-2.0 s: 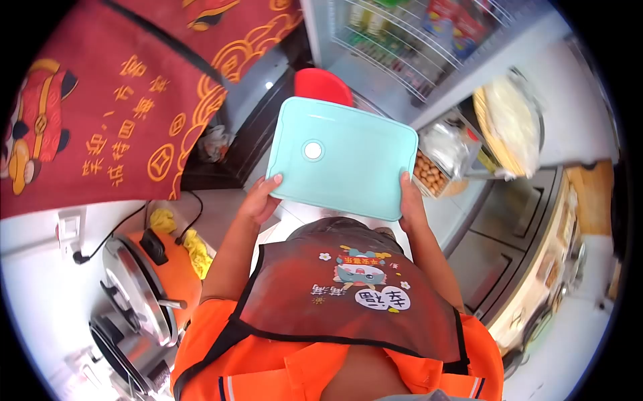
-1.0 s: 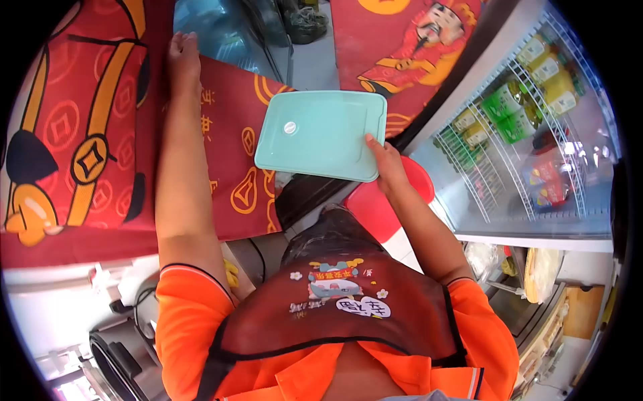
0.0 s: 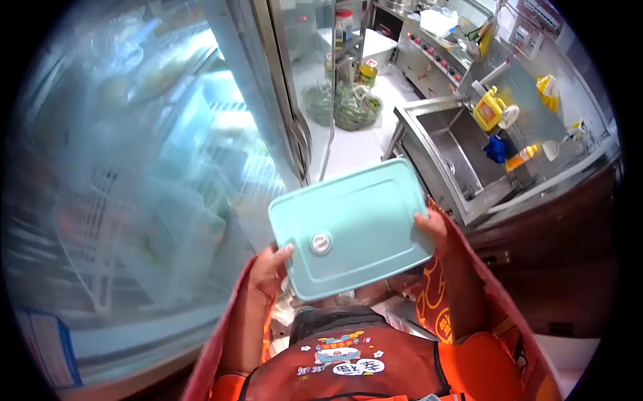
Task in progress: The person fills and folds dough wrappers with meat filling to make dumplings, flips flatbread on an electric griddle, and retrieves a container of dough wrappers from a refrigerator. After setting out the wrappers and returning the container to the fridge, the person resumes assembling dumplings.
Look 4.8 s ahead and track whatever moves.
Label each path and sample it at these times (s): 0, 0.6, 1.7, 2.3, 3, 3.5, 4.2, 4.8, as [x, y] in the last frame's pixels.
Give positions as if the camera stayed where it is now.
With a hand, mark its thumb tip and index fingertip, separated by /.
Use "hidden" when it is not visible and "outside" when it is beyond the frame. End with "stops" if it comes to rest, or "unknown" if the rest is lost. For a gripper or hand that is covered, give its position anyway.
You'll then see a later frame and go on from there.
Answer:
mint-green lidded food container: [352, 230] [339, 194] [346, 170] outside outside outside hidden hidden
red door curtain panel with cartoon figure and rows of gold characters: [221, 341] [221, 341] [221, 341] [221, 341] [221, 341] [221, 341] [221, 341] outside
red door curtain panel with bearded god of wealth: [492, 311] hidden hidden hidden hidden hidden outside outside
steel-framed glass refrigerator door: [306, 80] [306, 80] [376, 45] [401, 43] [366, 31] [284, 46] [301, 52] hidden
left hand: [291, 248]/[298, 238] [290, 210]/[297, 205] [296, 204]/[301, 198] outside outside outside [296, 261]/[285, 257] outside
right hand: [417, 216]/[405, 214] [347, 131]/[334, 136] [388, 140]/[391, 131] [415, 129]/[415, 114] [392, 135]/[396, 128] [380, 137]/[385, 133] [300, 147]/[306, 136] [277, 366]/[276, 371]

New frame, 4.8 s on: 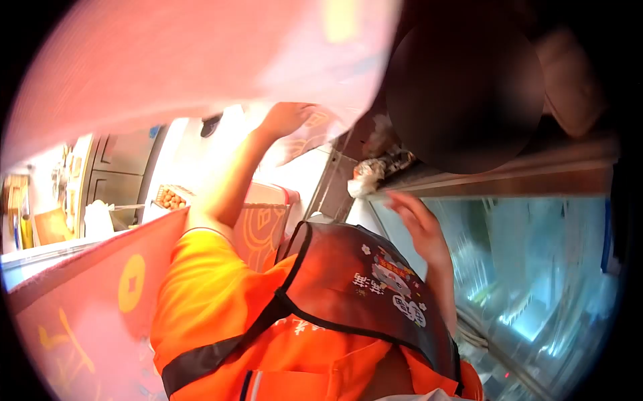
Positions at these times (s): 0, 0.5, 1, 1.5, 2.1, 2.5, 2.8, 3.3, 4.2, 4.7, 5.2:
red door curtain panel with cartoon figure and rows of gold characters: [201, 65] [312, 30] outside hidden hidden hidden hidden hidden hidden hidden hidden
wooden spatula: hidden hidden hidden [94, 98] [94, 98] [94, 98] [94, 98] [92, 98] [84, 101] [79, 104] [74, 107]
mint-green electric griddle lid: hidden hidden hidden [72, 122] [72, 122] [72, 122] [72, 122] [72, 122] [69, 119] [64, 117] [59, 114]
left hand: [312, 114]/[311, 105] [230, 110]/[232, 115] [124, 137]/[127, 131] [97, 118]/[103, 105] [72, 160]/[76, 155] [52, 173]/[56, 167] [77, 163]/[75, 175] [74, 172]/[75, 174] [65, 128]/[65, 127] unknown
right hand: [403, 221]/[393, 209] outside unknown

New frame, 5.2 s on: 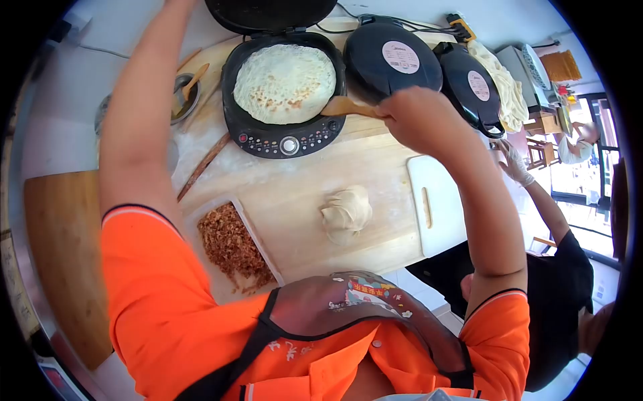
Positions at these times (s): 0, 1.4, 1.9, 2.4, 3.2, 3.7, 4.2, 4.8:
wooden spatula: [360, 109] [323, 123] [414, 171] [469, 230] [417, 147] [295, 186] [312, 166] [376, 142]
mint-green electric griddle lid: [271, 10] [271, 10] [271, 10] [271, 10] [271, 10] [271, 10] [271, 10] outside
round flatbread: [284, 83] [277, 92] [363, 96] [455, 171] [464, 189] stops
left hand: outside [310, 67]/[296, 71] [332, 77]/[334, 68] [172, 19]/[181, 12] outside outside outside outside
right hand: [397, 119]/[390, 114] [329, 139]/[330, 146] [418, 189]/[411, 187] [467, 258]/[462, 261] [402, 198]/[411, 201] [349, 156]/[355, 152] [363, 166]/[365, 160] [378, 196]/[379, 201]

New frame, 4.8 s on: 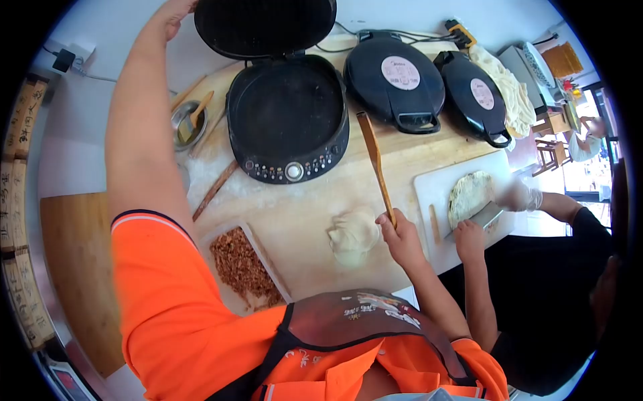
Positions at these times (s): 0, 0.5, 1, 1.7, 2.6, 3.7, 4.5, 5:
wooden spatula: [377, 165] [376, 192] [368, 181] [388, 167] [388, 179] stops
mint-green electric griddle lid: [265, 22] [288, 104] [292, 105] [284, 100] stops
clear tub of meat filling: [246, 269] [246, 269] [246, 269] [246, 269] [249, 265] [276, 233] stops
stack of dough wrappers: [353, 235] [353, 235] [353, 235] [353, 235] [346, 231] [339, 267] [358, 225] [353, 242]
round dough wrapper: hidden hidden hidden hidden hidden hidden [292, 304] [339, 266]
left hand: outside [233, 145]/[239, 135] [288, 153]/[289, 142] [254, 165]/[248, 139] [229, 303]/[229, 289] [329, 306]/[334, 290] [281, 317]/[284, 313] [326, 282]/[334, 272]
right hand: [381, 219]/[383, 224] [394, 241]/[391, 224] [385, 223]/[374, 216] [406, 216]/[408, 197] [336, 247]/[338, 234] [357, 293]/[359, 284] [346, 252]/[369, 218] [338, 271]/[350, 246]

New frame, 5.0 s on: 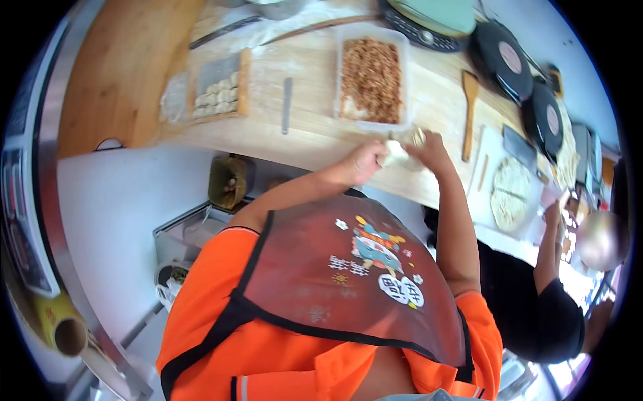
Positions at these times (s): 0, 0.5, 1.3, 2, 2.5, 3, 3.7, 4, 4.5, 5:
stack of dough wrappers: [412, 143] [347, 149] [314, 67] stops
round dough wrapper: [392, 153] [319, 160] [296, 107] [320, 129] stops
round dough wrapper: hidden hidden hidden hidden hidden hidden [283, 67] [317, 82] [336, 90] [338, 91]
flat metal filling spreader: [286, 105] [286, 105] [286, 105] [286, 105] [285, 90] [278, 99] [340, 113] [343, 78] [354, 67] [372, 68]
left hand: [385, 150]/[395, 147] [301, 158]/[316, 145] [243, 50]/[247, 45] [284, 50]/[285, 32] [273, 40]/[274, 31] [295, 70]/[298, 53] [276, 65]/[278, 65] [300, 80]/[306, 82] [305, 79]/[306, 76] [321, 86]/[324, 81]
right hand: [401, 146]/[418, 136] [339, 156]/[355, 142] [281, 109]/[288, 112] [350, 128]/[356, 126] [285, 110]/[291, 109] [281, 114]/[286, 112] [342, 132]/[348, 131] [324, 98]/[343, 97] [346, 91]/[344, 96] [349, 86]/[355, 89]

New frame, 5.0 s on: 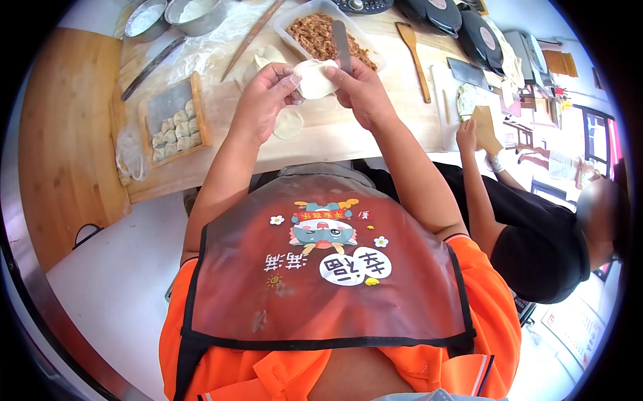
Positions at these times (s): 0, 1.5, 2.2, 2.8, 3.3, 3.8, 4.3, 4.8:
round dough wrapper: [315, 79] [333, 60] [294, 75] [292, 80] [294, 66] [344, 37] [323, 44] [294, 69]
flat metal filling spreader: [342, 48] [349, 28] [364, 68] [358, 73] [369, 64] [359, 40] [355, 50] [351, 64]
left hand: [297, 79]/[296, 74] [330, 47]/[333, 44] [290, 72]/[292, 58] [292, 77]/[293, 63] [278, 57]/[289, 49] [326, 31]/[338, 23] [305, 38]/[321, 30] [277, 61]/[290, 52]
right hand: [327, 71]/[331, 72] [342, 50]/[343, 51] [380, 69]/[376, 69] [368, 69]/[368, 70] [379, 61]/[378, 65] [378, 64]/[371, 46] [389, 67]/[377, 57] [370, 74]/[366, 75]

